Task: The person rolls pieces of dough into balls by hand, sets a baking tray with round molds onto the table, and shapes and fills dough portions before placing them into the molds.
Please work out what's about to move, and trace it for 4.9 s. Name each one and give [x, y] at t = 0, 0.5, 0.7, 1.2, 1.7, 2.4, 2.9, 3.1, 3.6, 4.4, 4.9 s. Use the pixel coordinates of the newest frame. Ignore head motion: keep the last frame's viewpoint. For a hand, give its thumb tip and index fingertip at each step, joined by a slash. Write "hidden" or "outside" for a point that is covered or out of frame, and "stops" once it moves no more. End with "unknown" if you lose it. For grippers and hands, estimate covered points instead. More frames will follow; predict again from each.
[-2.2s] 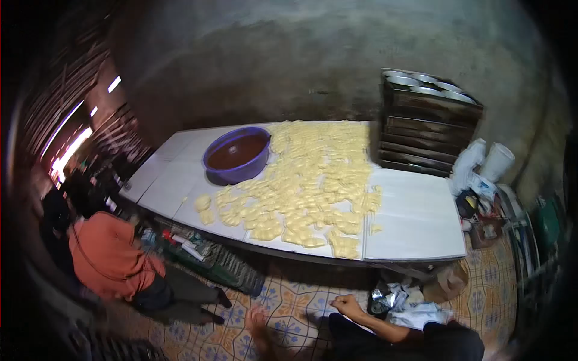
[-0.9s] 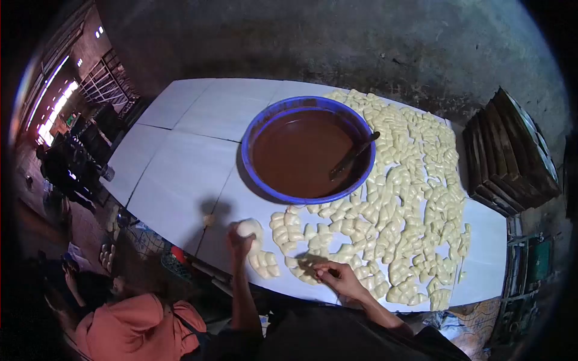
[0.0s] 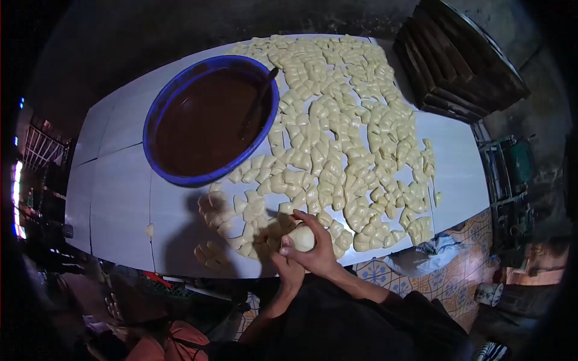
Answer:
large lump of pale dough: [301, 239] [337, 234] [338, 233] [343, 233] [350, 238] [354, 242] [426, 259] [436, 262] [319, 226] [340, 225] [345, 222]
small dough ball: hidden hidden hidden hidden [344, 235] [300, 203] [420, 204] [442, 185] stops
left hand: [286, 239]/[293, 241] [319, 229]/[324, 230] [316, 227]/[320, 235] [323, 228]/[325, 225] [357, 236]/[359, 219] [314, 198]/[311, 195] [441, 209]/[446, 204] [439, 218]/[445, 212] [303, 220]/[300, 215] [317, 218]/[323, 214] [329, 225]/[328, 212]
right hand: [282, 251]/[294, 214] [320, 227]/[329, 226] [321, 222]/[334, 225] [331, 214]/[343, 226] [332, 233]/[335, 227] [362, 216]/[382, 230] [436, 236]/[446, 244] [446, 234]/[451, 245] [347, 199]/[342, 171] [349, 223]/[346, 197] [335, 224]/[349, 198]

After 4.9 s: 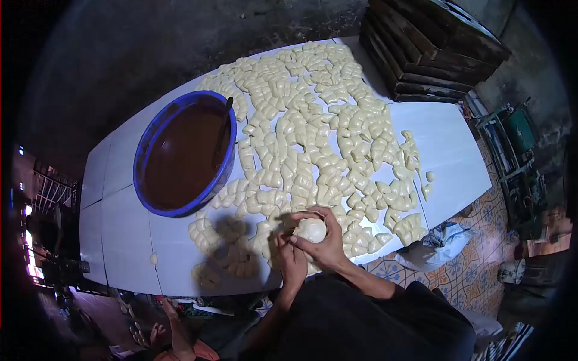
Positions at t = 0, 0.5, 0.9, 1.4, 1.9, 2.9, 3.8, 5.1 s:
large lump of pale dough: [309, 235] [317, 246] [322, 238] [304, 250] [314, 244] [335, 231] [321, 251] hidden
small dough ball: hidden hidden hidden [314, 240] [329, 241] [440, 179] stops
left hand: [294, 239]/[293, 227] [301, 242]/[304, 239] [289, 248]/[281, 232] [298, 244]/[293, 238] [348, 246]/[352, 234] [324, 225]/[325, 219] [298, 231]/[307, 221] [329, 265]/[329, 252]
right hand: [294, 239]/[304, 212] [297, 237]/[309, 240] [307, 229]/[316, 234] [292, 244]/[302, 245] [323, 242]/[329, 237] [350, 195]/[345, 173] [307, 239]/[307, 227] [310, 265]/[313, 262]

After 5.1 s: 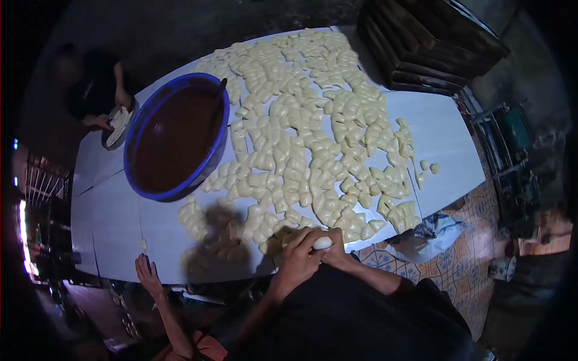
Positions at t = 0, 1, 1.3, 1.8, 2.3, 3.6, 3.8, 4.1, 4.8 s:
large lump of pale dough: hidden [300, 271] [277, 256] [283, 237] [285, 237] hidden hidden [281, 252] [274, 236]
small dough ball: [322, 243] [182, 236] stops
left hand: [325, 248]/[326, 234] [198, 249]/[178, 250] [266, 250]/[268, 246] [260, 228]/[272, 230] [271, 236]/[274, 229] [294, 238]/[284, 225] [279, 246]/[271, 235] [201, 245]/[181, 249] [252, 230]/[265, 227]
right hand: [306, 248]/[309, 245] [300, 242]/[321, 245] [269, 221]/[269, 215] [270, 231]/[272, 217] [265, 233]/[264, 219] [264, 240]/[262, 228] [270, 238]/[267, 227] [269, 229]/[269, 211] [282, 215]/[271, 203]

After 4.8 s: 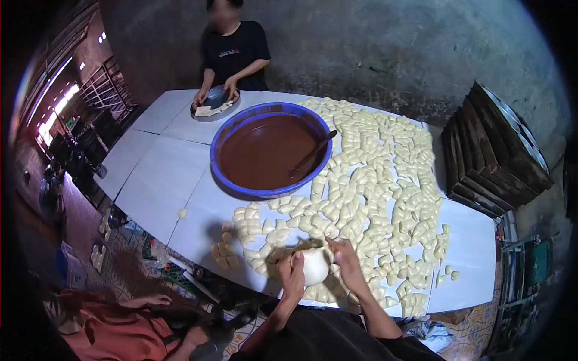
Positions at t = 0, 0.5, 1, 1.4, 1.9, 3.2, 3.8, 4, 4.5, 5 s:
large lump of pale dough: [313, 267] [320, 268] [330, 271] [344, 277] [361, 276] [347, 268] [354, 272] [351, 269] [351, 272] [361, 279]
left hand: [297, 253]/[307, 257] [300, 256]/[310, 252] [317, 268]/[319, 263] [327, 263]/[331, 253] [359, 278]/[360, 263] [327, 264]/[325, 251] [334, 259]/[340, 258] [335, 262]/[339, 257] [340, 267]/[342, 268] [347, 275]/[349, 273]
right hand: [335, 252]/[328, 240] [314, 261]/[321, 250] [320, 261]/[324, 250] [343, 257]/[348, 263] [366, 260]/[365, 269] [376, 246]/[366, 244] [354, 261]/[359, 253] [362, 255]/[362, 248] [346, 266]/[357, 248] [365, 258]/[368, 255]

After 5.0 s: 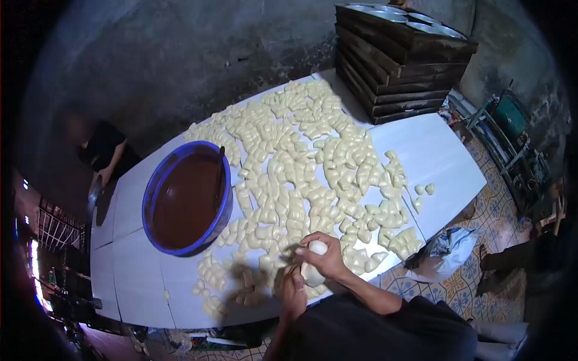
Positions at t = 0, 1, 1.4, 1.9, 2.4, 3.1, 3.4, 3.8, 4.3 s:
large lump of pale dough: [313, 268] hidden hidden [301, 264] [269, 275] [297, 263] [302, 270] [303, 271] hidden
small dough ball: hidden [314, 259] [295, 272] [184, 300] [187, 296] stops
small dough ball: hidden hidden hidden hidden hidden hidden hidden [309, 258] [293, 272]
left hand: [297, 272]/[303, 266] [319, 269]/[309, 253] [293, 276]/[286, 269] [207, 291]/[188, 290] [257, 265]/[262, 262] [282, 265]/[285, 260] [286, 266]/[290, 264] [312, 272]/[299, 257] [296, 275]/[292, 268]
right hand: [299, 249]/[302, 244] [298, 272]/[299, 263] [290, 277]/[287, 270] [301, 234]/[314, 244] [304, 243]/[304, 213] [281, 260]/[281, 242] [283, 260]/[293, 262] [297, 262]/[299, 263] [291, 272]/[294, 269]

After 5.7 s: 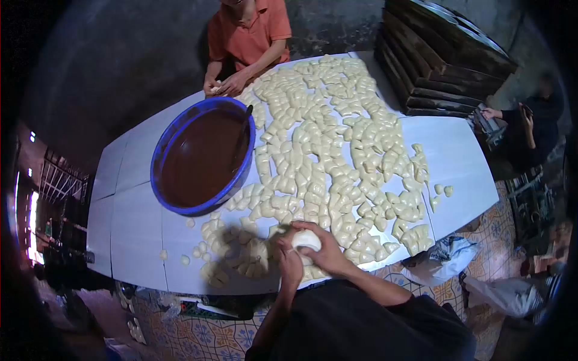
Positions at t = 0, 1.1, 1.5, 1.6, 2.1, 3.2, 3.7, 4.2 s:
large lump of pale dough: [305, 244] [325, 247] [328, 246] [328, 247] hidden [297, 236] [324, 232] [330, 240]
small dough ball: hidden hidden hidden [347, 226] [320, 237] [186, 235] stops
left hand: [284, 238]/[292, 230] [289, 238]/[299, 232] [320, 240]/[318, 231] [323, 241]/[317, 229] [326, 240]/[324, 229] [283, 231]/[289, 226] [275, 242]/[280, 225] [298, 238]/[303, 232]
right hand: [303, 244]/[304, 220] [317, 227]/[327, 232] [323, 223]/[331, 232] [323, 224]/[330, 232] [310, 245]/[305, 233] [319, 216]/[317, 192] [320, 220]/[328, 211] [322, 220]/[331, 226]

